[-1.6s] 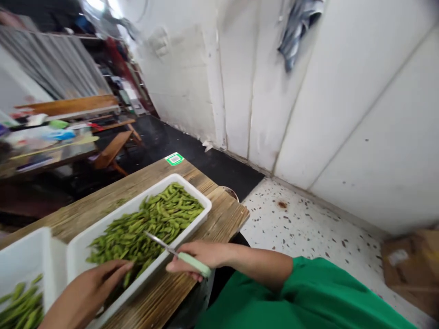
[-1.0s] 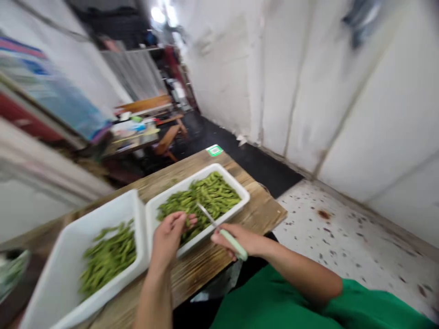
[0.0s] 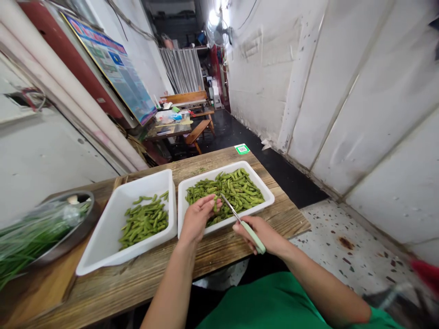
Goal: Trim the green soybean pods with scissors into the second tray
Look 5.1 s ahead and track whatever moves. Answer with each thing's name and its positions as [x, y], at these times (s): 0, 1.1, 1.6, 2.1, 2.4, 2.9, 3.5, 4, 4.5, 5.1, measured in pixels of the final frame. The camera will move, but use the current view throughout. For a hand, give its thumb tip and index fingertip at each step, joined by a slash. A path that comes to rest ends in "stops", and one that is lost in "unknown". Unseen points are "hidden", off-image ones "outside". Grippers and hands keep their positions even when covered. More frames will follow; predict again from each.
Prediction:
green soybean pod: [215, 203] [192, 197] hidden hidden hidden hidden hidden hidden hidden hidden
green soybean pod: hidden hidden hidden [209, 206] [211, 210] [212, 212] [213, 208] [214, 204] [218, 210] hidden
left hand: [217, 201]/[216, 197] [190, 200]/[186, 196] [211, 213]/[207, 219] [216, 206]/[216, 203] [219, 209]/[218, 208] [219, 212]/[219, 213] [219, 208]/[218, 205] [219, 206]/[220, 208] [224, 208]/[224, 217] [189, 203]/[189, 196]
right hand: [233, 229]/[238, 233] [235, 223]/[238, 231] [236, 228]/[239, 236] [235, 229]/[236, 233] [234, 233]/[235, 233] [235, 240]/[241, 239] [235, 235]/[236, 234] [235, 237]/[236, 232] [233, 238]/[239, 239] [233, 232]/[238, 233]

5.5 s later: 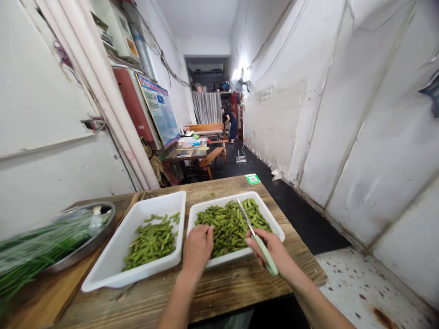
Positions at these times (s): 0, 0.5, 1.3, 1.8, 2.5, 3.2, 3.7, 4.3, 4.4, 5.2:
scissors with pale green handles: [254, 235] [248, 219] [249, 218] [249, 218] [251, 217] [252, 216] [246, 234] [245, 243] [245, 243] [253, 244]
green soybean pod: hidden hidden hidden hidden hidden hidden [220, 226] [221, 235] stops
left hand: [210, 227]/[211, 234] [221, 236]/[218, 248] [223, 236]/[219, 250] [223, 236]/[219, 249] [221, 246]/[220, 245] [231, 237]/[234, 235] [224, 229]/[224, 223] [225, 232]/[226, 236] [226, 233]/[226, 237] [228, 235]/[228, 236]
right hand: [246, 240]/[246, 240] [242, 225]/[243, 221] [244, 224]/[244, 221] [244, 224]/[244, 220] [244, 223]/[245, 220] [245, 222]/[248, 223] [243, 246]/[244, 232] [240, 258]/[245, 247] [240, 258]/[247, 250] [250, 260]/[252, 246]

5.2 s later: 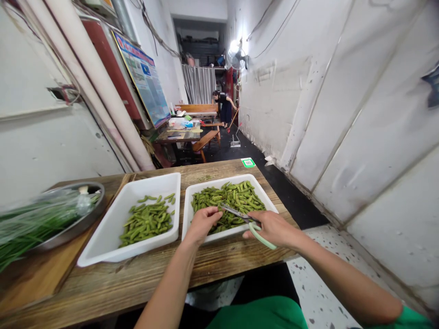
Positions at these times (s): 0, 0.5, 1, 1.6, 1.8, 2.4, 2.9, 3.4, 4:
scissors with pale green handles: [248, 221] [247, 221] [253, 217] [263, 217] [262, 220] [250, 227] stops
left hand: [225, 214]/[224, 215] [228, 216]/[227, 222] [220, 212]/[222, 214] [212, 203]/[217, 203] [218, 200]/[222, 199] [231, 210]/[235, 210] [231, 207]/[229, 209] [231, 206]/[229, 205] [236, 210]/[231, 209]
right hand: [246, 235]/[248, 223] [242, 234]/[247, 227] [247, 227]/[259, 229] [258, 223]/[258, 225] [257, 223]/[256, 232] [243, 234]/[248, 239] [245, 232]/[250, 238] [244, 228]/[241, 237] [245, 225]/[240, 238]

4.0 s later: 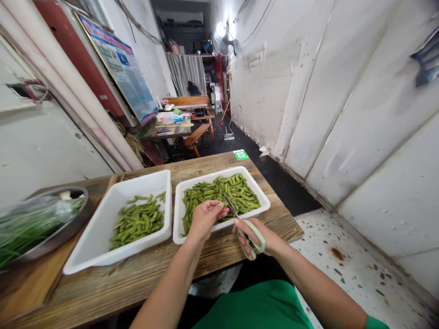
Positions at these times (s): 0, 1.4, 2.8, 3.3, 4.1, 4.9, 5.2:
scissors with pale green handles: [241, 222] [241, 226] [231, 228] [230, 226] [241, 227] stops
green soybean pod: hidden hidden hidden hidden hidden [217, 213] [211, 198]
left hand: [226, 204]/[221, 204] [213, 204]/[213, 200] [209, 201]/[204, 200] [214, 205]/[207, 206] [211, 206]/[211, 208] [223, 207]/[222, 212] [216, 200]/[213, 198]
right hand: [234, 219]/[231, 232] [234, 231]/[237, 238] [224, 228]/[224, 239] [221, 229]/[228, 238] [233, 230]/[235, 239] [231, 233]/[238, 238] [234, 224]/[232, 235]

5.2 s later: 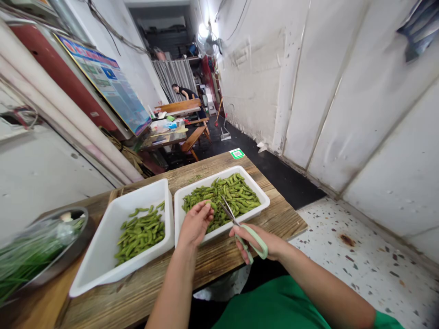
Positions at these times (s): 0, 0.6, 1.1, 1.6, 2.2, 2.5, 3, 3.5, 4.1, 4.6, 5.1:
green soybean pod: [209, 203] [221, 216] hidden hidden hidden hidden hidden hidden hidden hidden hidden
left hand: [213, 205]/[211, 203] [223, 211]/[219, 214] [162, 212]/[156, 208] [206, 212]/[207, 215] [219, 213]/[221, 213] [216, 212]/[218, 214] [217, 214]/[219, 213] [212, 209]/[213, 203] [214, 209]/[213, 199] [220, 209]/[215, 200] [186, 205]/[185, 199]
right hand: [233, 227]/[234, 239] [228, 231]/[235, 240] [238, 224]/[234, 233] [233, 234]/[237, 242] [231, 234]/[236, 240] [232, 236]/[240, 241] [230, 237]/[241, 242] [231, 240]/[235, 243] [230, 237]/[235, 241] [228, 236]/[235, 243] [228, 234]/[234, 241]

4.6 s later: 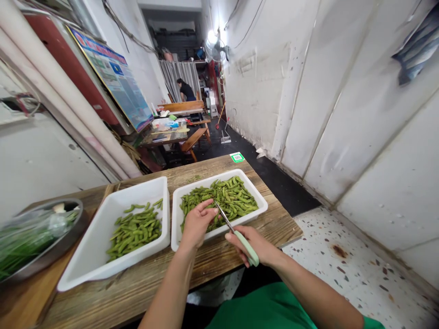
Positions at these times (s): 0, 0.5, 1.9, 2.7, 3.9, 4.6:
green soybean pod: hidden hidden [215, 206] [207, 210] [213, 215] hidden
left hand: [219, 209]/[214, 200] [186, 203]/[185, 197] [212, 211]/[211, 210] [213, 211]/[211, 208] [217, 213]/[217, 217] [155, 216]/[153, 209]
right hand: [226, 236]/[232, 244] [227, 234]/[231, 241] [229, 227]/[232, 238] [229, 233]/[232, 242] [225, 241]/[235, 243] [229, 235]/[233, 240]

